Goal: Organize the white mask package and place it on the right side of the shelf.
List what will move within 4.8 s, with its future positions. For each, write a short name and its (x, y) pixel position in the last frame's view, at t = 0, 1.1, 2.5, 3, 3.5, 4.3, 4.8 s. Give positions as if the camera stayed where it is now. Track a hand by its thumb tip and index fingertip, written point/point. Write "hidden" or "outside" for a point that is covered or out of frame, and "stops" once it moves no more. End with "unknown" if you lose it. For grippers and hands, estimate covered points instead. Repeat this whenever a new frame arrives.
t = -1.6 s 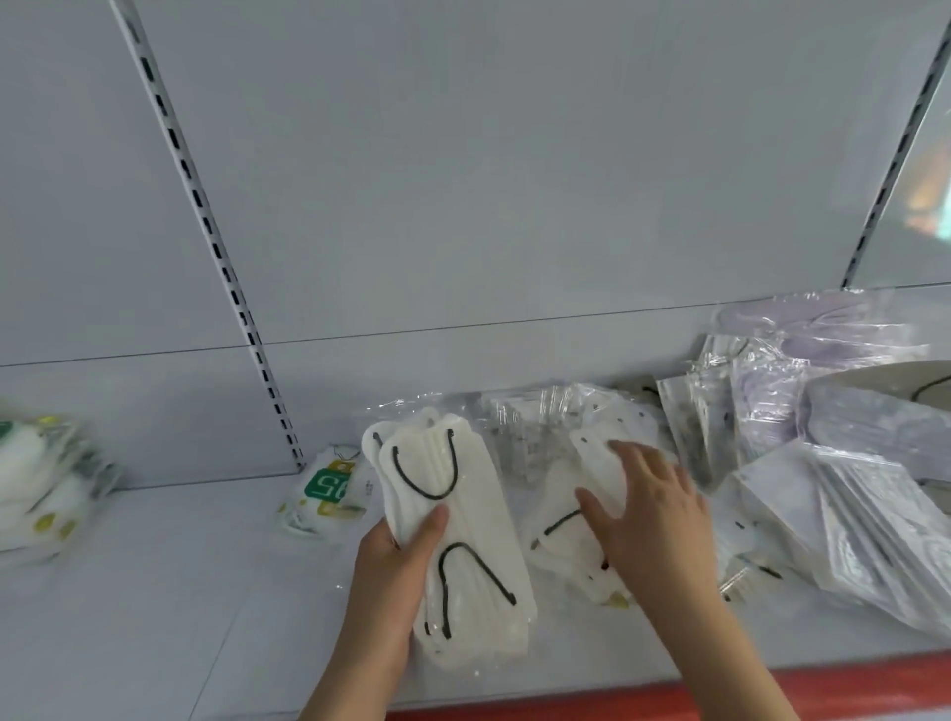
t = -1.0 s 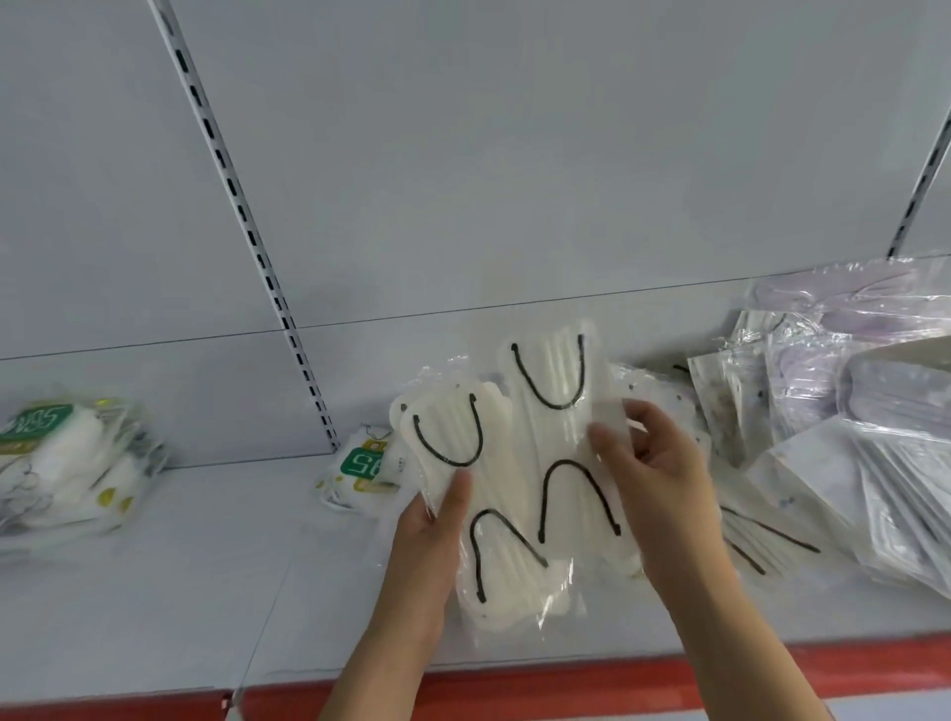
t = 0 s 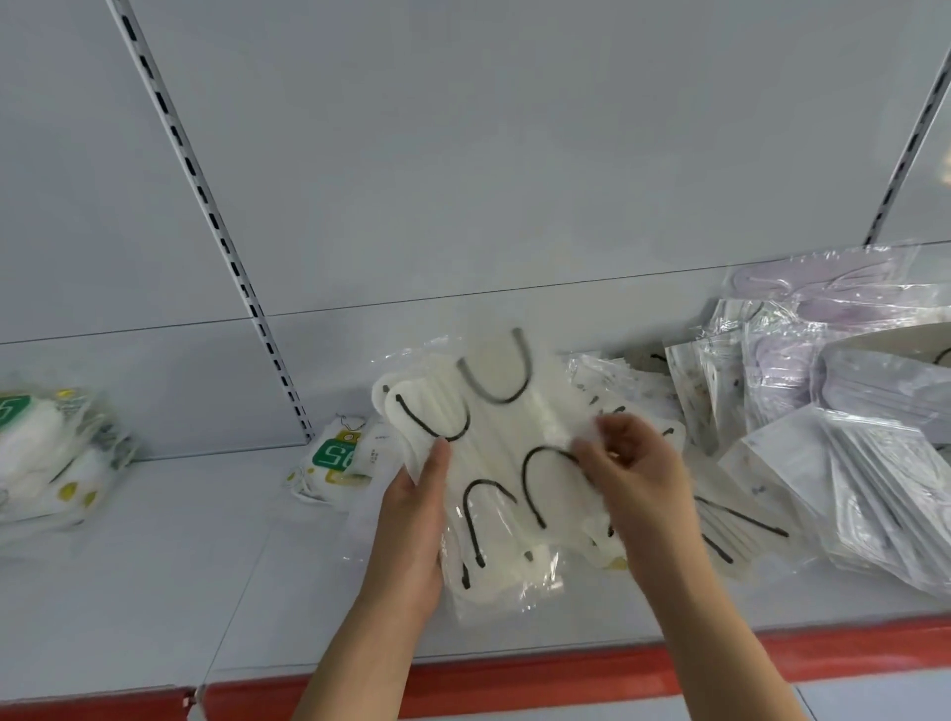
stack of white masks with black loops: (464, 491) (486, 517) (435, 511) (464, 494) (478, 507) (314, 468) outside
single white mask with black loops: hidden (615, 466) (591, 478) hidden hidden hidden hidden
left hand: (448, 437)/(463, 431) (468, 443)/(484, 439) (428, 469)/(426, 461) (458, 431)/(454, 435) (476, 482)/(453, 421) (278, 458)/(282, 426) outside
right hand: (576, 439)/(581, 434) (484, 526)/(492, 443) (569, 465)/(585, 444) (471, 508)/(466, 439) (481, 542)/(496, 461) (345, 538)/(357, 506) outside

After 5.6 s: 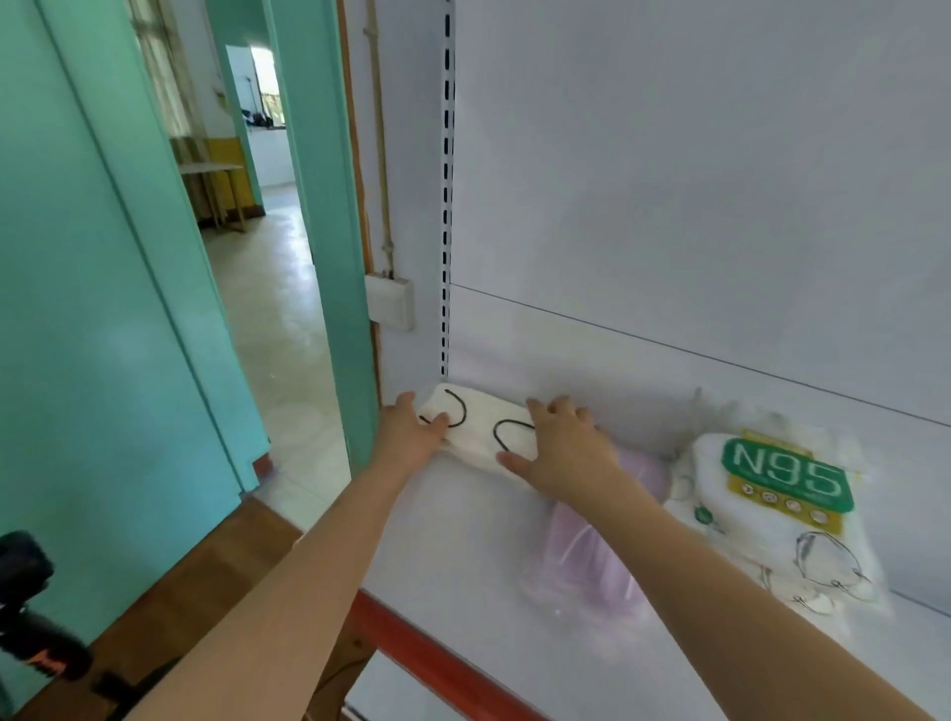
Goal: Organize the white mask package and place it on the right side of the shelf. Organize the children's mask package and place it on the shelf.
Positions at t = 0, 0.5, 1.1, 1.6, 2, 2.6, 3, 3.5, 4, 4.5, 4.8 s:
stack of white masks with black loops: (478, 425) (536, 452) stops
left hand: (446, 416)/(415, 400) (531, 376)/(509, 342) outside outside unknown
right hand: (502, 452)/(534, 406) (586, 371)/(604, 333) unknown

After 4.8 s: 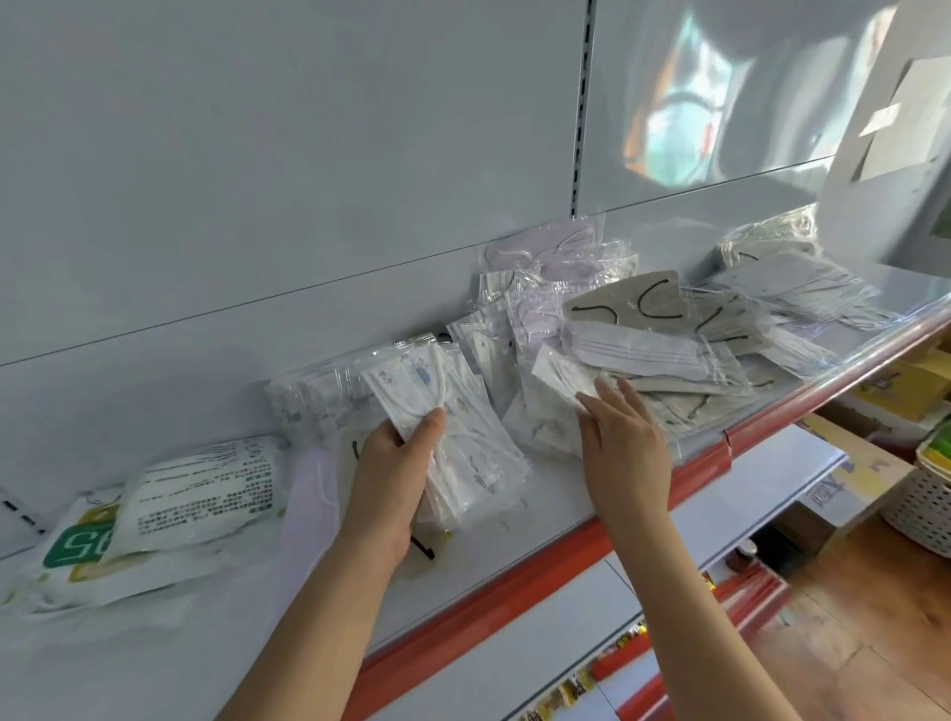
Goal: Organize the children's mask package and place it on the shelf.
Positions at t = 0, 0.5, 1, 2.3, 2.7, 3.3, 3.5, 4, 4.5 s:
bundle of patterned children's masks: (446, 431) (418, 440) (362, 446) outside outside outside outside hidden outside
left hand: (442, 408)/(447, 405) (398, 424)/(414, 412) (306, 496)/(300, 455) outside outside outside outside unknown
right hand: (588, 409)/(581, 396) (432, 507)/(427, 453) (420, 429)/(413, 427) outside outside outside outside unknown

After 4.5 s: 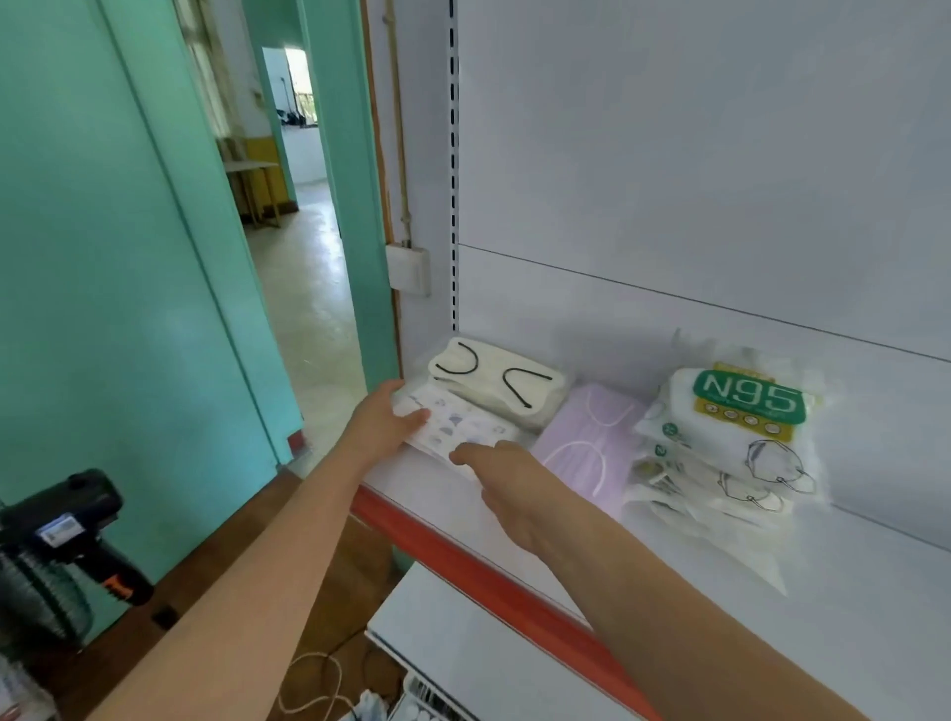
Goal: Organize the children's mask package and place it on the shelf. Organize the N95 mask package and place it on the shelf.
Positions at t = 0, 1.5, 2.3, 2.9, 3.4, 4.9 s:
N95 mask package: hidden outside outside (917, 555) (888, 561) (888, 561)
left hand: (428, 410)/(403, 385) outside outside (880, 574)/(872, 602) outside outside
right hand: (450, 455)/(472, 450) outside outside outside/(950, 538) outside unknown

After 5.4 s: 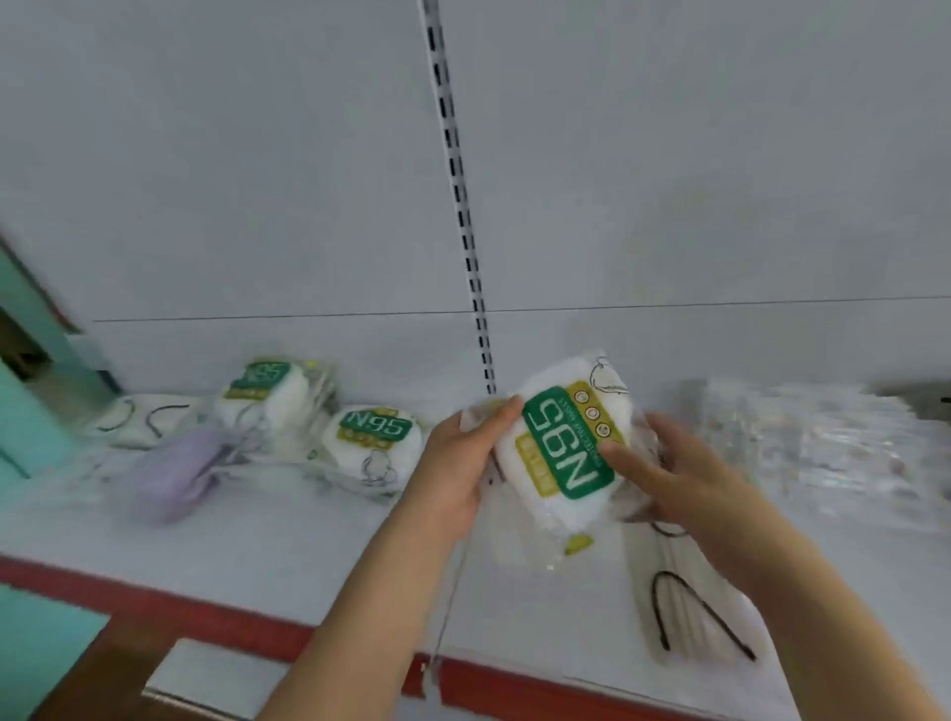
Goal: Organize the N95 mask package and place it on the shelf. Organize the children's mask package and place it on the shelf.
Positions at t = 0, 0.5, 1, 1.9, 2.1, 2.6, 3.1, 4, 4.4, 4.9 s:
purple wrapped mask: (761, 613) (753, 599) (745, 586) stops
N95 mask package: (565, 446) (374, 400) (360, 445) (356, 430) stops
thick stack of patterned children's masks: (825, 443) (825, 443) (825, 443) (825, 443) (825, 443) (776, 440) (804, 442) (621, 424) (575, 482) (547, 496)
left hand: (525, 403)/(527, 409) (313, 382)/(319, 384) (343, 360)/(346, 344) (463, 427)/(479, 400) (617, 504)/(628, 472) (771, 454)/(695, 428) (800, 475)/(739, 408) (583, 454)/(552, 455) (542, 517)/(534, 441) (515, 515)/(507, 462)
right hand: (598, 447)/(601, 427) (374, 402)/(374, 404) (386, 435)/(398, 491) (525, 413)/(533, 410) (736, 480)/(761, 474) (805, 469)/(843, 386) (818, 465)/(844, 396) (666, 440)/(681, 411) (606, 505)/(618, 428) (577, 498)/(587, 456)

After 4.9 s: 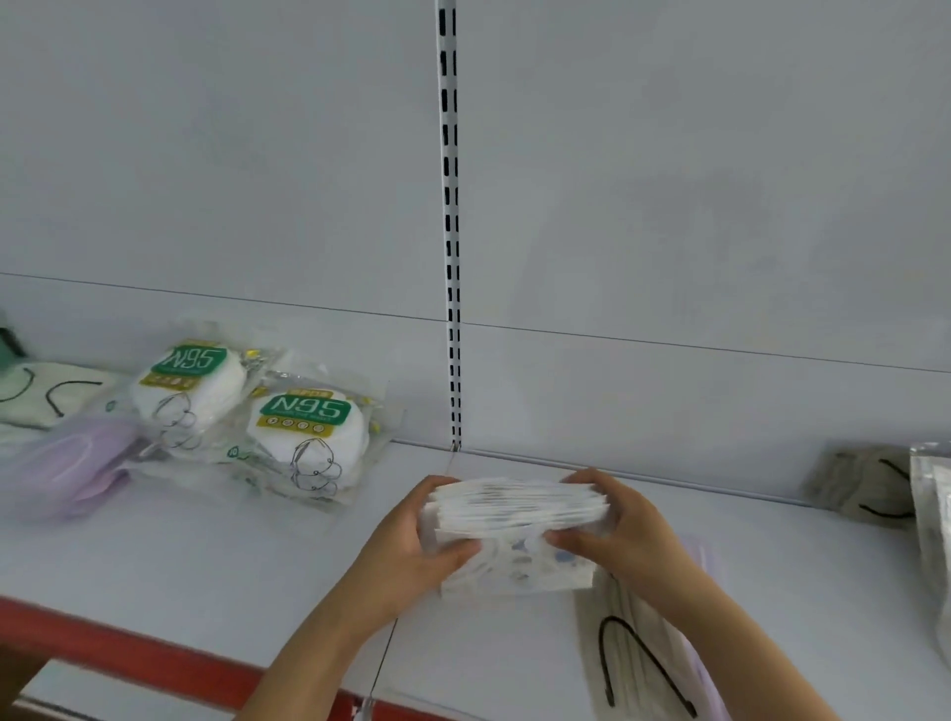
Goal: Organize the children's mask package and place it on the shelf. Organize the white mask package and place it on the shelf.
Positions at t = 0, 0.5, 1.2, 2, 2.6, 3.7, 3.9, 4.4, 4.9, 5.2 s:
beige mask with black loops: (636, 647) (636, 647) (636, 647) (636, 647) (636, 647) (687, 577) (743, 586) outside outside outside
thick stack of patterned children's masks: (514, 532) (464, 494) outside outside hidden hidden hidden hidden hidden hidden
left hand: (478, 548)/(475, 492) (424, 520)/(397, 460) outside outside (337, 486)/(363, 466) (627, 544)/(619, 513) (695, 568)/(650, 505) outside outside outside
right hand: (543, 535)/(558, 491) (486, 514)/(502, 494) outside outside (443, 348)/(480, 337) (736, 581)/(715, 611) (792, 585)/(759, 585) outside outside outside

